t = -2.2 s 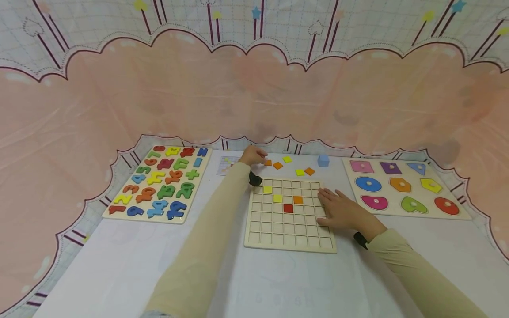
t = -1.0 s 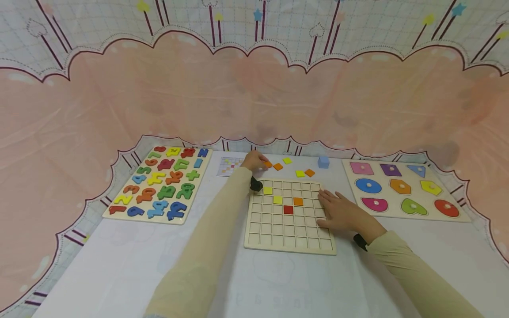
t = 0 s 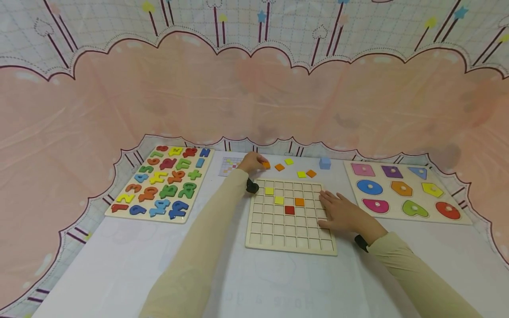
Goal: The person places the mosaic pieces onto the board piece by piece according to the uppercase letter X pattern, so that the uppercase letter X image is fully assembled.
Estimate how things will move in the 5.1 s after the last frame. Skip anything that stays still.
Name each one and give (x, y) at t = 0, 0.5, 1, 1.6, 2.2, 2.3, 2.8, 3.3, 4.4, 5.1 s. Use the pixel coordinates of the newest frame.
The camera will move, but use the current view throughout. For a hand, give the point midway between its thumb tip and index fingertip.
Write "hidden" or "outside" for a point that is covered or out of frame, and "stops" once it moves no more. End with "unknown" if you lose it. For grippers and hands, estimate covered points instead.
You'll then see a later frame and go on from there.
orange square tile: (266, 165) (266, 167) (281, 174) (298, 186) (308, 191) stops
left hand: (261, 166) (261, 167) (277, 174) (295, 187) (304, 192) (304, 193) (303, 195) (301, 193) (277, 167) (275, 165)

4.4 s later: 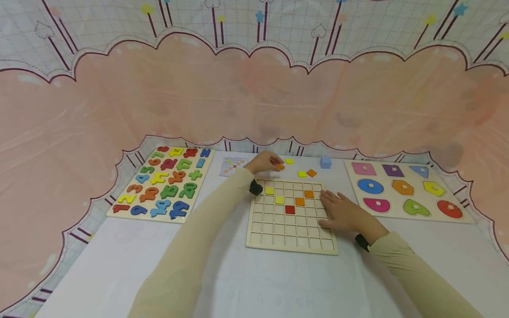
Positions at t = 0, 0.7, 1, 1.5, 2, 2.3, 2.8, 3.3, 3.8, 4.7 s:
orange square tile: (280, 167) (280, 166) (279, 168) (278, 169) (278, 169) (279, 167) (282, 169) (277, 188) (274, 208) (277, 217)
left hand: (277, 167) (275, 165) (273, 168) (273, 170) (273, 169) (273, 168) (275, 171) (271, 189) (268, 209) (271, 218)

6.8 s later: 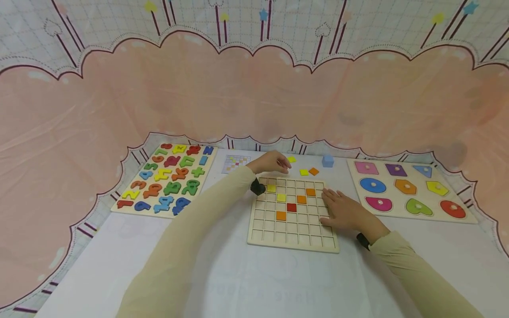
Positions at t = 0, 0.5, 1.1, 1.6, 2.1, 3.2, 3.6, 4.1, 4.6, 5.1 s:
orange square tile: (313, 171) (313, 171) (314, 171) (314, 171) (313, 171) (312, 174) (312, 174) (312, 168) (310, 169) (302, 193)
left hand: (284, 171) (297, 166) (306, 172) (305, 174) (306, 170) (307, 174) (306, 174) (306, 169) (304, 170) (297, 193)

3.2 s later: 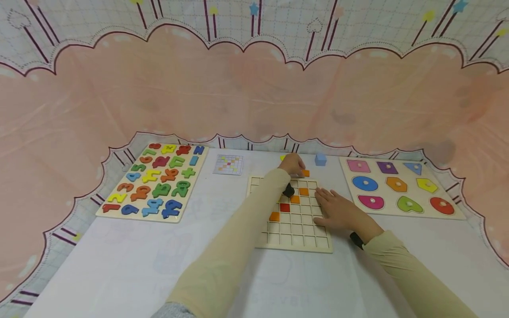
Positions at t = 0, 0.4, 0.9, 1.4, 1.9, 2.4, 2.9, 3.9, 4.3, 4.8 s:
orange square tile: (305, 173) (305, 173) (305, 167) (303, 168) (296, 192) (277, 207) (261, 217) (261, 224) stops
left hand: (299, 173) (299, 173) (299, 168) (297, 169) (290, 193) (270, 210) (255, 220) (253, 224) (254, 226) (261, 206)

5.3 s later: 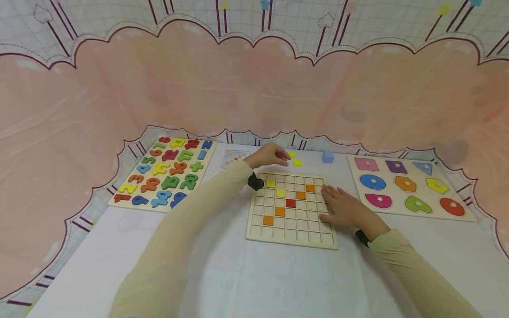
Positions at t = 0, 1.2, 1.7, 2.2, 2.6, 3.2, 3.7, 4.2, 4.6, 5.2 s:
yellow square tile: (297, 163) (298, 163) (300, 166) (300, 167) (299, 167) (301, 167) (300, 188) (300, 207) (299, 211) (300, 214)
left hand: (283, 163) (291, 163) (295, 166) (294, 168) (293, 168) (294, 168) (293, 189) (292, 208) (292, 212) (291, 214)

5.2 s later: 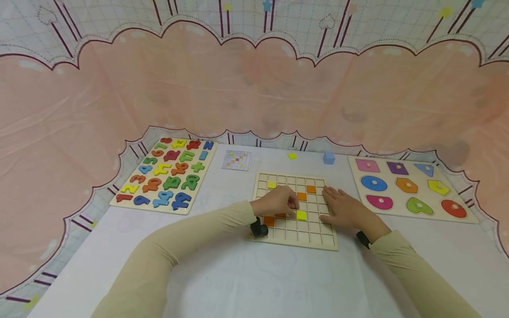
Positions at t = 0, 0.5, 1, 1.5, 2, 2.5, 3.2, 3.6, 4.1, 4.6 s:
left hand: (292, 215) (294, 215) (296, 215) (296, 207) (286, 169) (285, 156) (288, 159) (288, 162) (285, 164) (285, 164)

